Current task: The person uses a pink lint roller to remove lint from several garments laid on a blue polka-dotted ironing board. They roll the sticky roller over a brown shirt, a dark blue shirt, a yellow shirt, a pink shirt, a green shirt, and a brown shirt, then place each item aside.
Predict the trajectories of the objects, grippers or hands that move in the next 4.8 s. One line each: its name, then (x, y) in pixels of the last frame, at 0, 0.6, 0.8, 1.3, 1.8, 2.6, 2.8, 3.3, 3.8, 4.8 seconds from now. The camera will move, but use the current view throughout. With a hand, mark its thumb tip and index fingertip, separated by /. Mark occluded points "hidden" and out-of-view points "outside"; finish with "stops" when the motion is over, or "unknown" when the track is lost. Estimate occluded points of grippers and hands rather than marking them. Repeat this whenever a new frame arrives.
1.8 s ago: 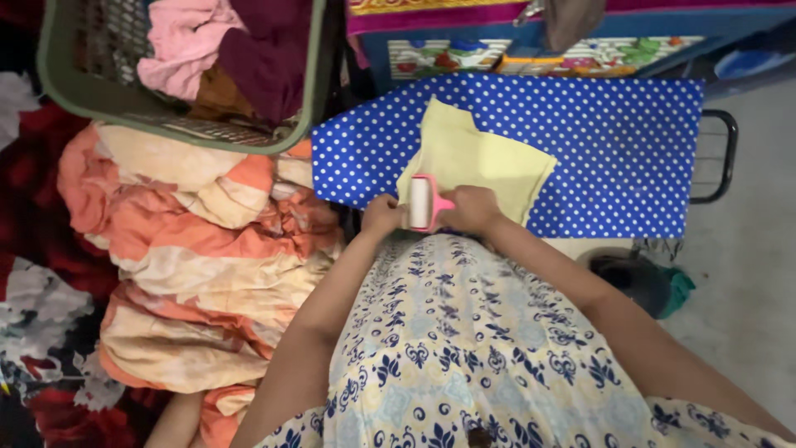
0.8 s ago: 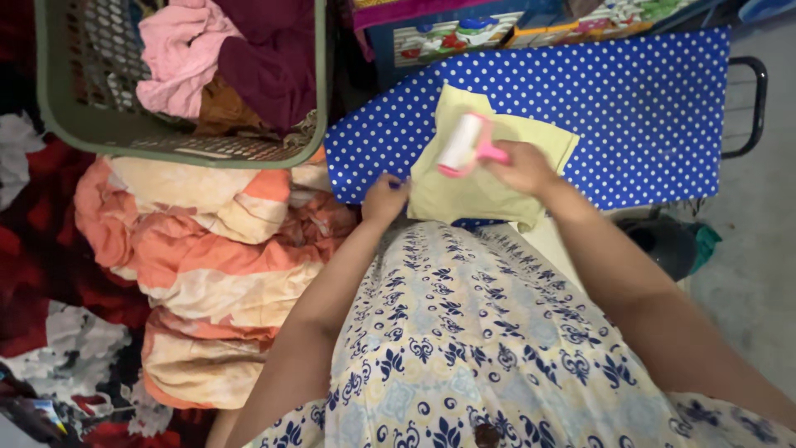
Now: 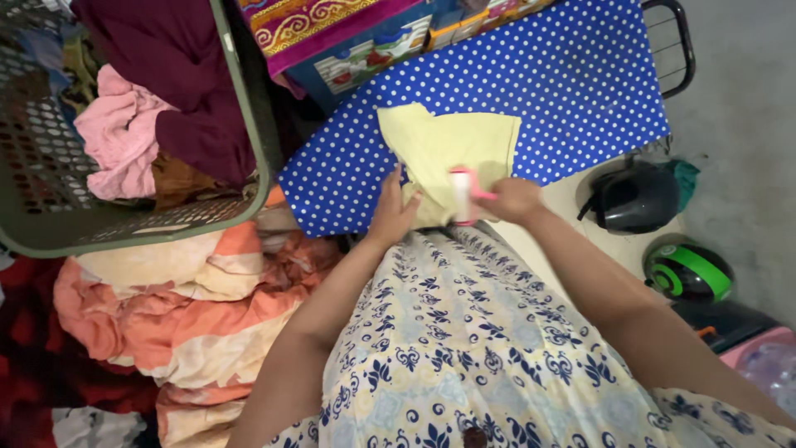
pink lint roller: (466, 195) (437, 182) (504, 150) (405, 140) (378, 154) (386, 102) outside (350, 113) (176, 132) (163, 128)
pale yellow shirt: (448, 159) (442, 160) (427, 166) (431, 173) (435, 175) (387, 139) outside outside stops
pink knit shirt: (122, 134) (122, 134) (122, 134) (122, 134) (122, 134) (122, 134) (122, 134) (122, 134) (122, 134) (201, 167)
left hand: (419, 196)/(398, 168) (391, 200)/(384, 201) (364, 204)/(357, 197) (375, 213)/(361, 202) (380, 214)/(371, 206) (321, 132)/(329, 119) (317, 130)/(325, 114) (287, 182)/(293, 162) (143, 153)/(121, 147) (169, 232)/(149, 214)
right hand: (474, 201)/(498, 207) (446, 187)/(467, 179) (508, 153)/(530, 153) (411, 143)/(427, 132) (387, 156)/(407, 147) (414, 127)/(405, 122) outside (366, 127)/(364, 129) (185, 153)/(182, 155) (174, 170)/(173, 156)

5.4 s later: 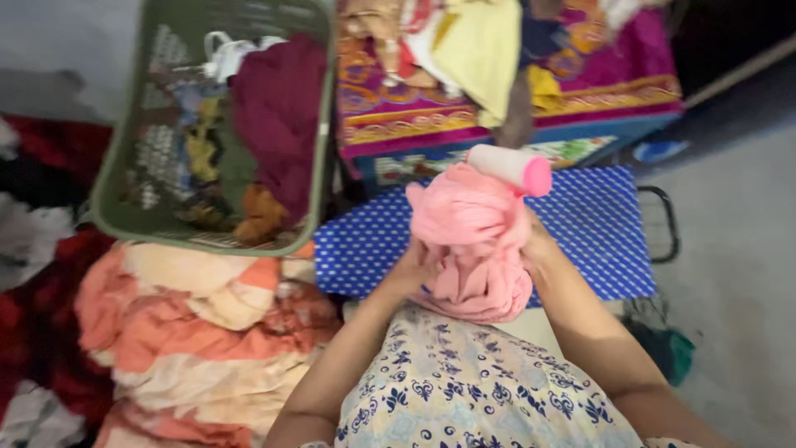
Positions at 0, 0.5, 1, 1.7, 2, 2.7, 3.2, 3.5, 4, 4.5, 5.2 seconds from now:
pink lint roller: (516, 174) (615, 168) (663, 155) (709, 139) (651, 195) (464, 267) (454, 262) (543, 264) (525, 224) (455, 222) (484, 182)
pink knit shirt: (470, 243) (511, 237) (433, 191) (495, 161) (488, 202) (471, 219) (468, 228) (456, 232) (461, 230) (472, 238) (467, 239)
left hand: (448, 264)/(426, 214) (494, 256)/(504, 259) (411, 205)/(418, 202) (478, 177)/(463, 157) (451, 239)/(445, 235) (430, 270)/(417, 274) (424, 276)/(417, 279) (404, 271)/(398, 263) (405, 252)/(399, 247) (404, 269)/(394, 269) (432, 244)/(423, 212)
right hand: (487, 215)/(479, 189) (579, 198)/(581, 188) (616, 183)/(630, 166) (645, 156)/(666, 147) (608, 210)/(619, 209) (478, 266)/(482, 261) (470, 266)/(474, 259) (555, 267)/(558, 266) (538, 235)/(544, 228) (465, 221)/(473, 216) (490, 182)/(499, 181)

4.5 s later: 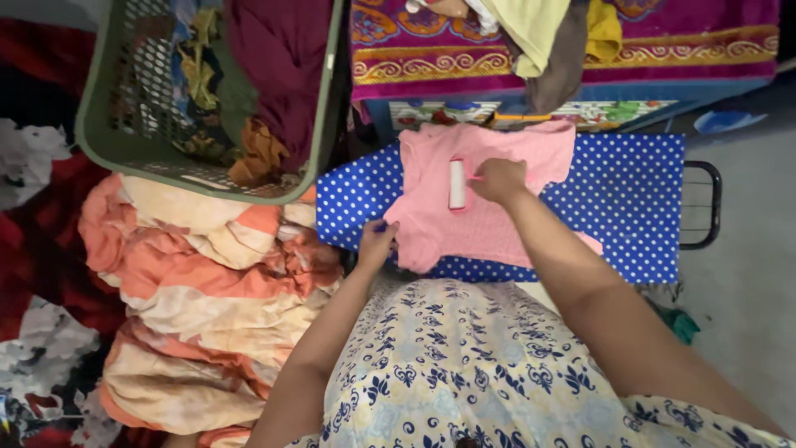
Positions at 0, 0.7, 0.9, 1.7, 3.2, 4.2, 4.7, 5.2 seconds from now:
pink lint roller: (460, 183) (500, 143) (452, 157) (543, 165) (506, 246) (621, 131) (566, 218) (465, 210)
pink knit shirt: (479, 199) (476, 195) (468, 211) (456, 218) (441, 220) (475, 158) (460, 198) (470, 201)
left hand: (397, 226)/(388, 223) (429, 206)/(424, 170) (423, 205)/(426, 201) (427, 186)/(437, 160) (405, 257)/(402, 247) (385, 142)/(390, 128) (411, 245)/(412, 230) (408, 238)/(385, 224)
right hand: (471, 184)/(481, 179) (507, 144)/(516, 144) (461, 160)/(472, 158) (561, 175)/(569, 172) (520, 266)/(529, 250) (638, 153)/(643, 151) (581, 233)/(589, 223) (481, 219)/(487, 211)

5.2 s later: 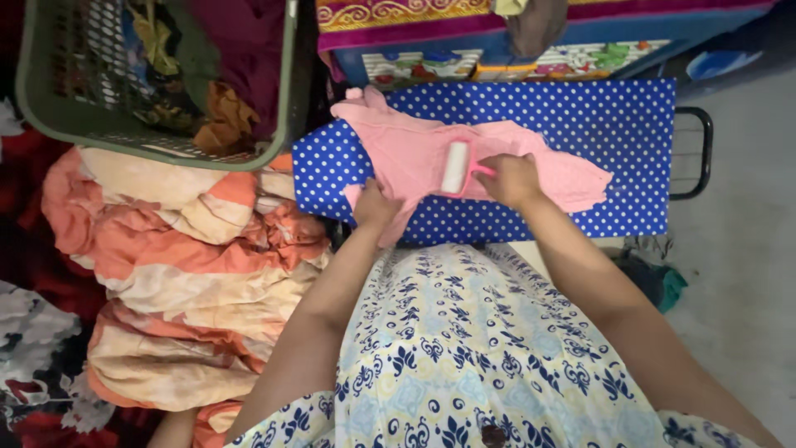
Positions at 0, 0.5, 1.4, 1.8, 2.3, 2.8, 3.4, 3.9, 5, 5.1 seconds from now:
pink lint roller: (461, 168) (400, 159) (479, 162) (624, 218) (560, 186) (475, 159) (464, 115) (530, 159) (563, 193) (569, 181)
pink knit shirt: (466, 159) (474, 164) (461, 163) (479, 168) (476, 162) (477, 172) (467, 165) (452, 155) (460, 164) (459, 162)
left hand: (402, 200)/(378, 187) (403, 223)/(396, 220) (421, 182)/(420, 150) (429, 181)/(421, 151) (424, 225)/(420, 212) (374, 227)/(377, 221) (408, 175)/(399, 144) (387, 150)/(385, 141) (390, 158)/(393, 132) (392, 171)/(390, 146)
right hand: (478, 177)/(484, 168) (413, 164)/(420, 156) (490, 168)/(501, 167) (627, 221)/(637, 217) (571, 186)/(581, 186) (495, 175)/(483, 171) (443, 145)/(442, 142) (518, 169)/(514, 179) (567, 196)/(584, 195) (570, 200)/(592, 194)

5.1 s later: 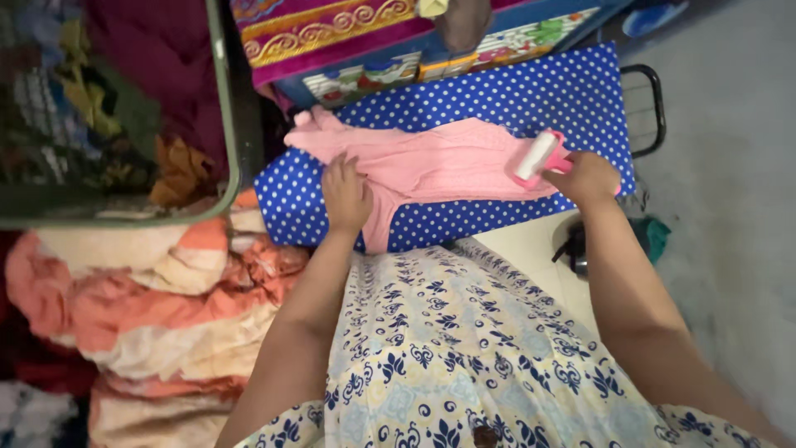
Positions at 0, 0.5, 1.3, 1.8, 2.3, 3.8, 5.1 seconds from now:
pink lint roller: (542, 159) (399, 191) (419, 150) (489, 140) (505, 134) (594, 123) (500, 125)
pink knit shirt: (429, 164) (447, 154) (448, 151) (430, 159) (425, 163) (470, 159) (454, 174)
left hand: (366, 187)/(358, 164) (381, 261)/(368, 248) (406, 165)/(403, 152) (375, 172)/(368, 161) (368, 165)/(364, 163) (462, 198)/(477, 168) (432, 184)/(436, 171)
right hand: (547, 178)/(568, 167) (418, 198)/(420, 194) (415, 195)/(409, 174) (466, 157)/(472, 165) (490, 149)/(496, 151) (596, 143)/(614, 133) (502, 150)/(495, 135)

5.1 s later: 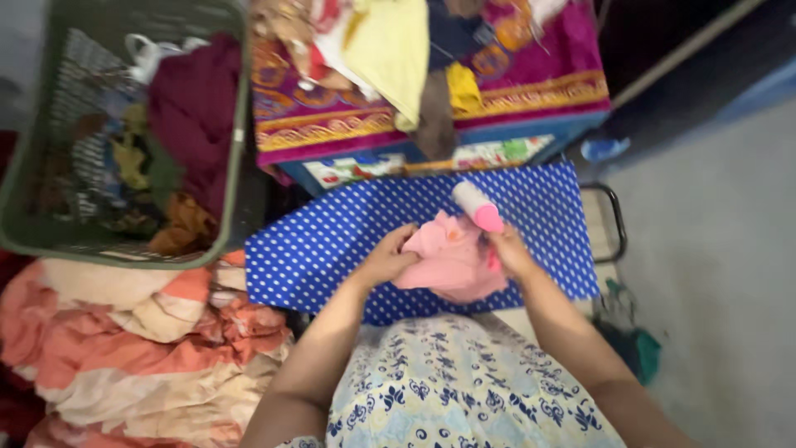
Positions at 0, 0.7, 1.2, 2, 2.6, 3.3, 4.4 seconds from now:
pink lint roller: (481, 213) (373, 25) (240, 177) (178, 166) (187, 155) (242, 163) (304, 230)
pink knit shirt: (450, 259) (323, 10) (344, 27) stops
dark green shirt: (162, 168) (162, 168) (162, 168) (162, 168) (130, 160) (249, 221) (280, 268)
left hand: (416, 258)/(421, 247) (218, 173)/(222, 157) (162, 213)/(150, 206) (148, 161)/(90, 160) (130, 179)/(137, 183) (174, 196)/(203, 195) (280, 268)/(291, 259)
right hand: (482, 234)/(477, 222) (353, 57)/(357, 59) (239, 195)/(241, 195) (179, 183)/(184, 185) (184, 172)/(185, 175) (249, 213)/(244, 188) (300, 254)/(297, 246)

